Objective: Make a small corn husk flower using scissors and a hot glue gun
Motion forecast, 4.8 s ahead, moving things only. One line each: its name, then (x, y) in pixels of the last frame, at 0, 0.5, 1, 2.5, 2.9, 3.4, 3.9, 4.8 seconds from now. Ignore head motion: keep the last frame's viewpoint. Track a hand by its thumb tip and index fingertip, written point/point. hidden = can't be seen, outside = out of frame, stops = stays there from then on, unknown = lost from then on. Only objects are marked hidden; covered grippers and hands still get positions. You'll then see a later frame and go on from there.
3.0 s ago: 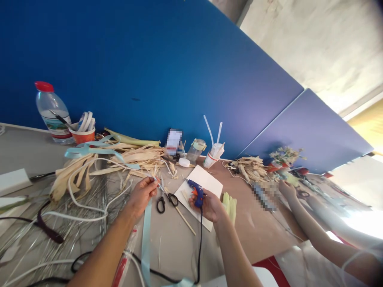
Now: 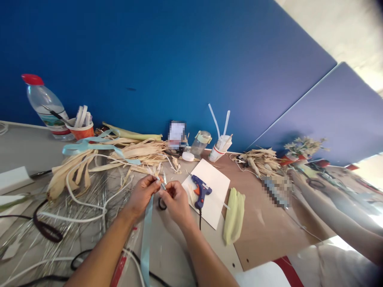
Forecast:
blue hot glue gun: (201, 189) (201, 189) (201, 189) (201, 189) (201, 189) (201, 189) (201, 189) (210, 181)
small corn husk flower on a stem: (157, 175) (157, 173) (161, 174) (172, 176) (175, 173) (176, 173) (166, 173) (160, 172)
left hand: (163, 182)/(161, 182) (165, 184)/(163, 185) (167, 183)/(166, 185) (175, 190)/(171, 194) (173, 189)/(173, 194) (173, 189)/(171, 196) (169, 183)/(166, 189) (164, 180)/(164, 185)
right hand: (162, 188)/(167, 190) (162, 186)/(164, 194) (173, 183)/(174, 181) (168, 181)/(171, 184) (175, 179)/(177, 183) (175, 179)/(172, 180) (179, 181)/(179, 176) (210, 185)/(207, 191)

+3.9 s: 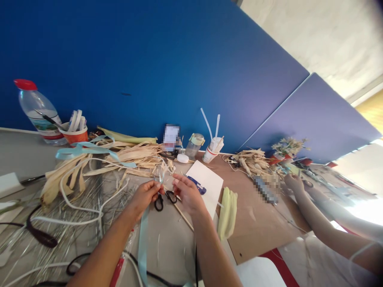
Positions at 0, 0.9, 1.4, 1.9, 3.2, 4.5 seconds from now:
blue hot glue gun: (197, 186) (204, 181) (188, 178) (177, 184) (175, 186) (179, 184)
left hand: (165, 184)/(162, 190) (160, 181)/(160, 186) (159, 180)/(159, 187) (159, 180)/(159, 187) (158, 179)/(158, 183) (160, 179)/(160, 187)
right hand: (175, 181)/(174, 177) (204, 185)/(202, 190) (182, 186)/(180, 183) (173, 193)/(171, 191) (171, 194)/(169, 190) (174, 192)/(173, 194)

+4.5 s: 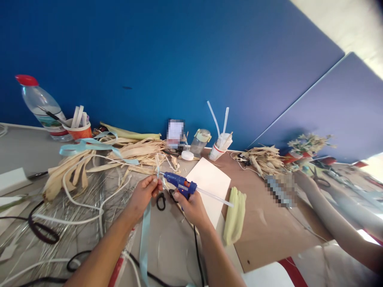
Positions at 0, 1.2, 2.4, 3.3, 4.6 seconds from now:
blue hot glue gun: (181, 185) (179, 186) (180, 186) (177, 188) (202, 179)
right hand: (176, 192)/(175, 194) (174, 194)/(174, 181) (174, 194)/(179, 176) (173, 196)/(177, 177) (203, 176)/(197, 178)

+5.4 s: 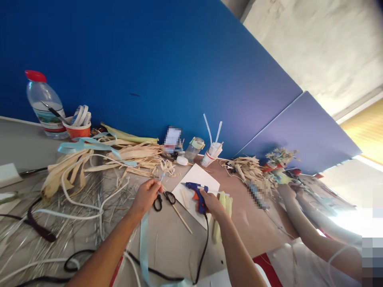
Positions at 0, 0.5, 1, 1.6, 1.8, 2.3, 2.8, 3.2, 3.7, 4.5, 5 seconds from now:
small corn husk flower on a stem: (165, 170) (165, 171) (176, 176) stops
left hand: (162, 182)/(161, 189) (164, 183)/(163, 190) (172, 189)/(166, 197) (171, 191)/(168, 198) (171, 192)/(169, 199) (172, 189)/(168, 198) (173, 191)/(169, 198) (170, 190)/(168, 196) (172, 190)/(169, 197) (175, 192)/(170, 200) (171, 192)/(168, 198)
right hand: (200, 188)/(195, 199) (202, 188)/(200, 190) (175, 184)/(172, 186) (174, 182)/(177, 184) (173, 182)/(176, 185) (179, 183)/(174, 182) (173, 181)/(176, 186) (173, 179)/(174, 185) (175, 182)/(174, 183) (177, 184)/(176, 185) (173, 183)/(175, 184)

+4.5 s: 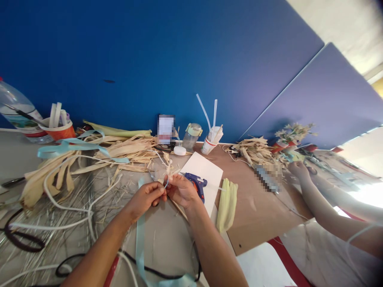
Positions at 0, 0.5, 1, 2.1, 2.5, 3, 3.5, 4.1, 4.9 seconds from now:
small corn husk flower on a stem: (169, 170) (169, 170) (169, 170) (186, 156) (187, 133) (176, 133) (178, 135) (177, 133) (179, 130)
small white rounded case: (180, 150) (180, 150) (180, 150) (180, 150) (180, 150) (180, 150) (180, 150) (180, 150) (173, 145)
left hand: (167, 188)/(164, 196) (164, 187)/(162, 193) (163, 186)/(162, 193) (159, 177)/(162, 182) (153, 174)/(157, 179) (154, 176)/(159, 183) stops
right hand: (168, 179)/(169, 180) (165, 177)/(168, 179) (164, 175)/(167, 180) (179, 167)/(180, 169) (186, 143)/(186, 144) (179, 144)/(176, 145) (180, 144)/(177, 145) (182, 148)/(185, 149) (174, 151)/(179, 148)

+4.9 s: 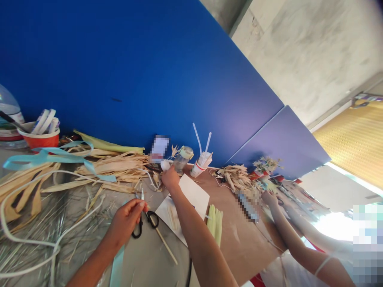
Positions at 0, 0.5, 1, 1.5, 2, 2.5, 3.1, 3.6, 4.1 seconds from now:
short pale corn husk piece: (172, 216) (172, 216) (172, 216) (172, 216) (172, 216) (171, 215) (171, 213) (160, 212) (151, 205)
left hand: (147, 200)/(148, 209) (146, 201)/(147, 208) (146, 201)/(147, 207) (143, 201)/(144, 202) (140, 197)/(139, 198) (135, 194)/(134, 207) (127, 192)/(122, 188) (149, 206)/(154, 207) (152, 206)/(146, 212)
right hand: (165, 171)/(170, 168) (165, 182)/(162, 169) (170, 169)/(167, 164) unknown

